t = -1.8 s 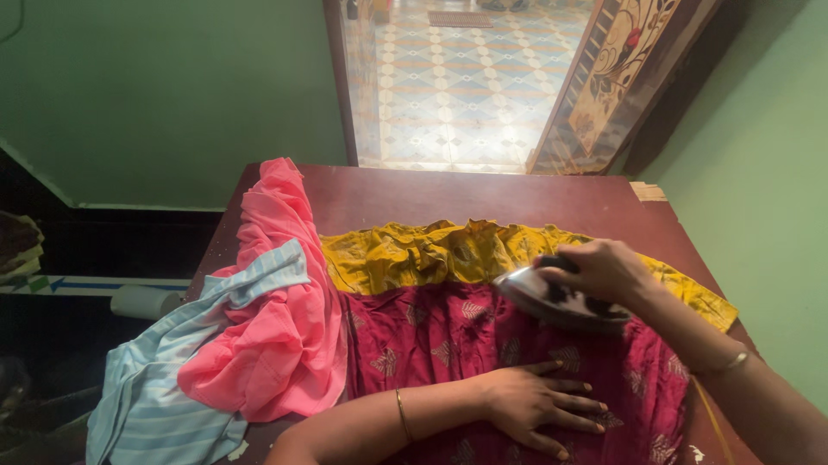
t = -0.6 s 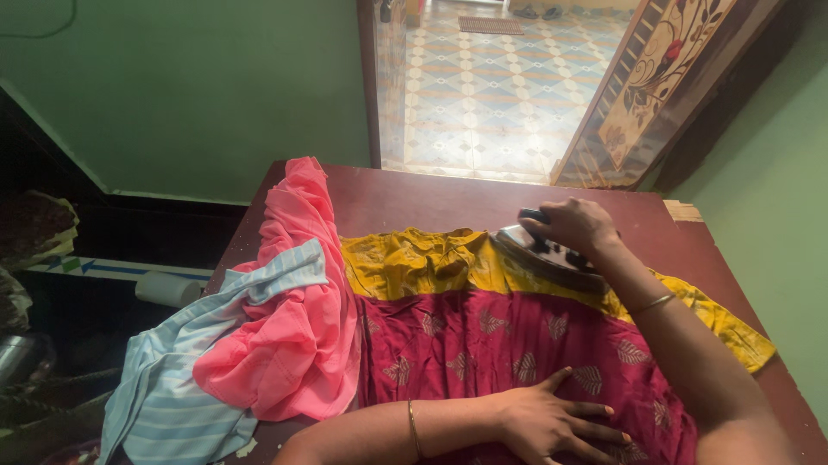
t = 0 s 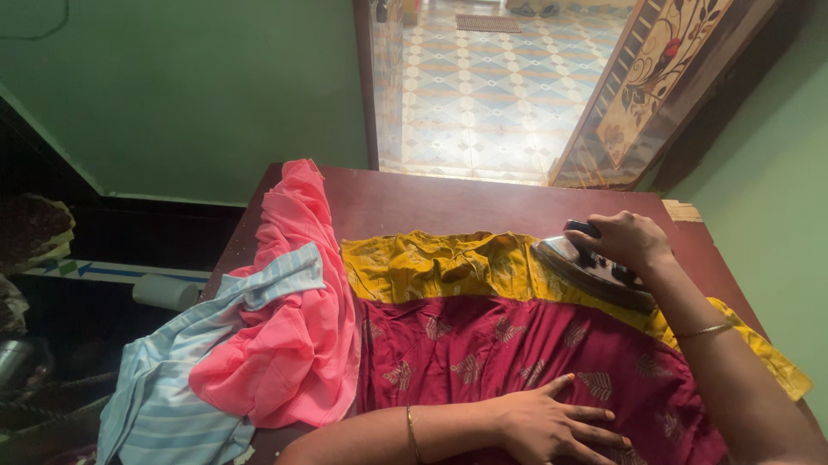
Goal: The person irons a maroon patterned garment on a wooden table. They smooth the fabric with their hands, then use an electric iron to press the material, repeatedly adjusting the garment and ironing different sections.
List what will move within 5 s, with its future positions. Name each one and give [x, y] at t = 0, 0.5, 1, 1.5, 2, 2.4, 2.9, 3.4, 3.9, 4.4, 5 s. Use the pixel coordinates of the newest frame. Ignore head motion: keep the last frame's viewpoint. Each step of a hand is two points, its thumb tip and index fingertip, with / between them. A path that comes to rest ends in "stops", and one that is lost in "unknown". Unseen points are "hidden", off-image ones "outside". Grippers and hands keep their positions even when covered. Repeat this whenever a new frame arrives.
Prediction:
electric iron with black handle: [595, 267] [600, 264] [610, 267] [610, 263] [622, 259] [623, 240] [518, 281] [488, 254] [512, 242] [561, 226] [590, 215]
maroon patterned garment with yellow border: [524, 351] [520, 342] [520, 337] [524, 331] [528, 338] [534, 339] [534, 339] [534, 339] [534, 339] [537, 332] [556, 347]
left hand: outside [452, 267]/[454, 240] [350, 226]/[348, 224] [459, 254]/[463, 234] [474, 302]/[453, 258] [539, 396]/[550, 347] [546, 445]/[574, 393] [541, 454]/[575, 401] [544, 453]/[575, 416] [541, 446]/[579, 423] [582, 445]/[611, 433]
right hand: [569, 236]/[595, 236] [580, 234]/[604, 231] [591, 235]/[610, 234] [593, 228]/[613, 240] [605, 211]/[630, 234] [614, 200]/[637, 201] [498, 257]/[529, 257] [458, 229]/[492, 232] [484, 214]/[512, 219] [541, 191]/[575, 199] [572, 178]/[611, 183]

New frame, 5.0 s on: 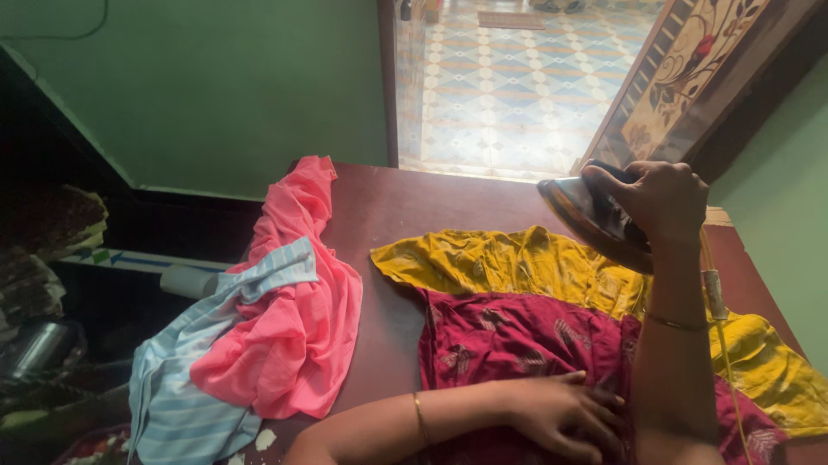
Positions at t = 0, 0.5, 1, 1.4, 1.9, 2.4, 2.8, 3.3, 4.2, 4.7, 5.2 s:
electric iron with black handle: [602, 217] [507, 257] [468, 264] [461, 247] [519, 247] [557, 244] [555, 244] [477, 270] [425, 265] [482, 265] [558, 235]
maroon patterned garment with yellow border: [563, 351] [548, 344] [546, 347] [546, 347] [546, 347] [552, 348] [554, 345] [552, 351] [553, 354] [539, 363] [545, 361]
left hand: [586, 454]/[618, 443] [499, 387]/[522, 351] [499, 393]/[523, 361] [507, 394]/[530, 363] [502, 396]/[526, 366] [504, 391]/[527, 357] [500, 363]/[500, 321] [511, 388]/[508, 341] [496, 379]/[478, 365] [473, 340]/[457, 347] [476, 345]/[462, 340]
right hand: [583, 178]/[626, 184] [483, 230]/[513, 232] [441, 243]/[473, 241] [430, 221]/[462, 222] [495, 219]/[522, 225] [537, 208]/[570, 221] [532, 210]/[565, 222] [460, 253]/[491, 247] [399, 244]/[432, 243] [458, 238]/[489, 237] [551, 187]/[579, 200]

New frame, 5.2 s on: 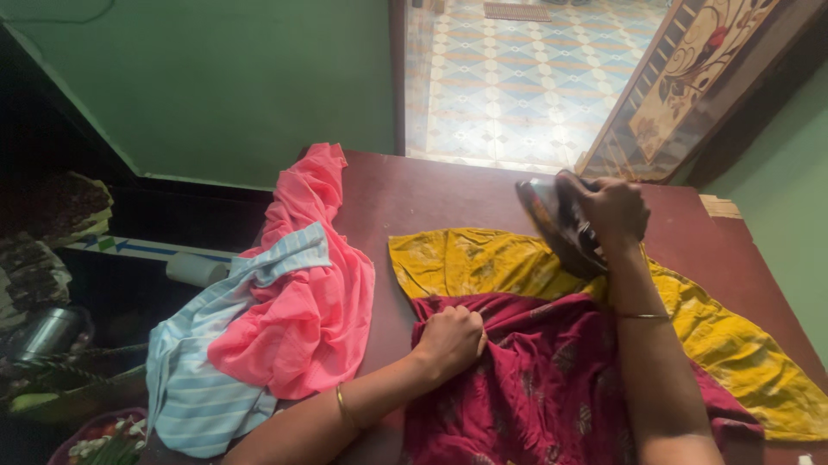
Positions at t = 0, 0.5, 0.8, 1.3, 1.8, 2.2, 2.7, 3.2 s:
electric iron with black handle: [563, 226] [667, 191] [723, 251] [761, 268] [770, 297] [778, 319] [784, 324] [784, 324]
maroon patterned garment with yellow border: [550, 349] [548, 328] [502, 302] [493, 287] [490, 284] [499, 298] [501, 302] [510, 268]
left hand: [482, 333]/[468, 328] [568, 335]/[572, 298] [501, 266]/[494, 235] [491, 252]/[489, 221] [484, 243]/[482, 220] [495, 335]/[494, 303] [524, 411]/[501, 345] [507, 310]/[505, 270]
right hand: [557, 179]/[584, 192] [735, 151]/[719, 178] [804, 233]/[788, 249] outside outside/[823, 315] [812, 357]/[815, 350] [597, 442]/[566, 402] [588, 320]/[557, 290]

